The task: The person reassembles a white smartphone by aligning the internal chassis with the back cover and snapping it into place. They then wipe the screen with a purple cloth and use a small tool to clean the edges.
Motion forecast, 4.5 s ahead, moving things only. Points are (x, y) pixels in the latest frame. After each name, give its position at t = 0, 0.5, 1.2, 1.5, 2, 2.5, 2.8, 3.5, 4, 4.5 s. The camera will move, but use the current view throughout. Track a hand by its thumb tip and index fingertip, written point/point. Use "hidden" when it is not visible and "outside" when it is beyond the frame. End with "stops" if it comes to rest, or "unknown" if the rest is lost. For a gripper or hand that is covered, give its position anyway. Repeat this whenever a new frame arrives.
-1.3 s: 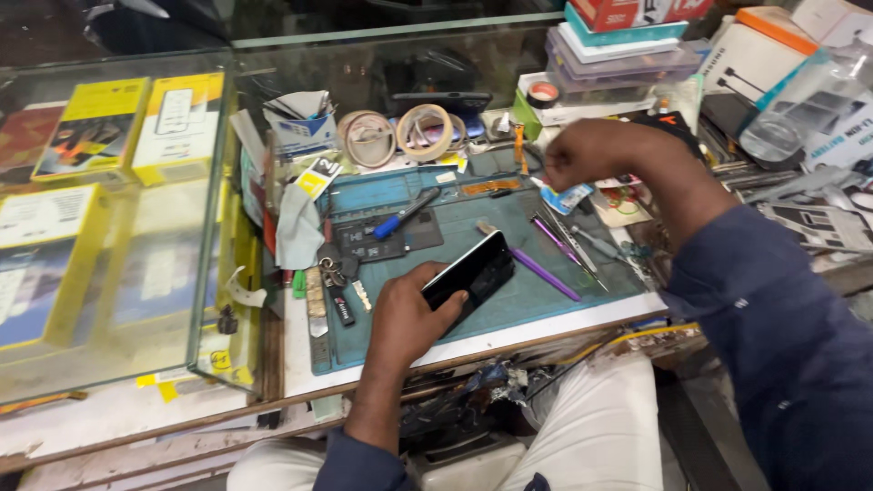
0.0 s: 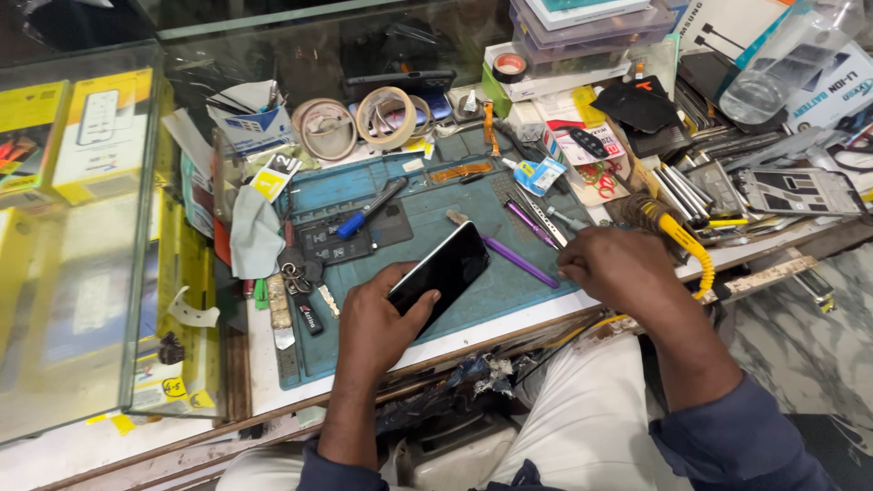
purple toothbrush: (507, 254) (507, 254) (512, 240) (507, 253) (483, 266) (484, 258) (514, 239) (464, 281) (501, 247) (497, 248)
right hand: (562, 271)/(564, 265) (617, 180)/(618, 175) (539, 251)/(538, 239) (530, 262)/(525, 255) (501, 278)/(493, 263) (504, 266)/(498, 252) (527, 250)/(523, 236) (482, 289)/(479, 275) (519, 256)/(519, 245) (513, 262)/(512, 249)

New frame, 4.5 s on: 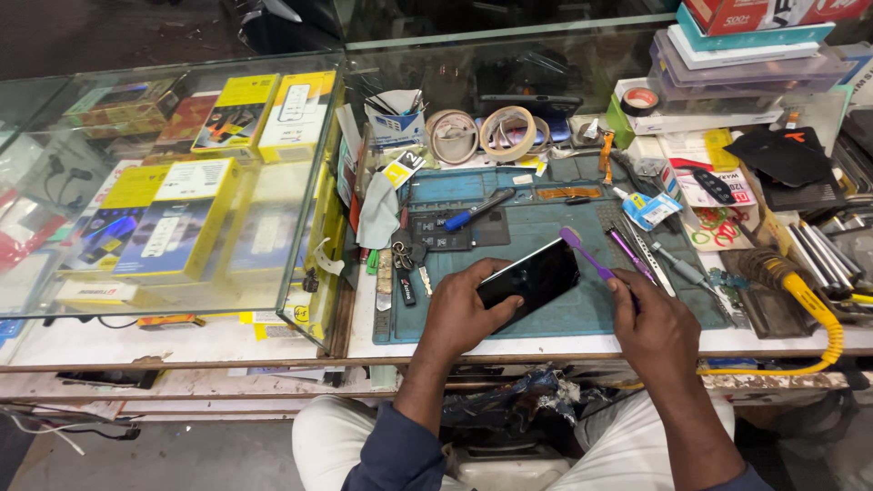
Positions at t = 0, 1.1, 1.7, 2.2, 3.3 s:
white smartphone with black screen: (529, 282) (524, 272) (533, 267) stops
purple toothbrush: (599, 267) (614, 258) (571, 241) (538, 256) (598, 236)
left hand: (518, 303)/(509, 267) (527, 249)/(522, 245) (542, 267)/(531, 240) stops
right hand: (613, 283)/(614, 271) (629, 281)/(629, 260) (575, 267)/(571, 231) (565, 274)/(558, 239) (597, 250)/(593, 221)

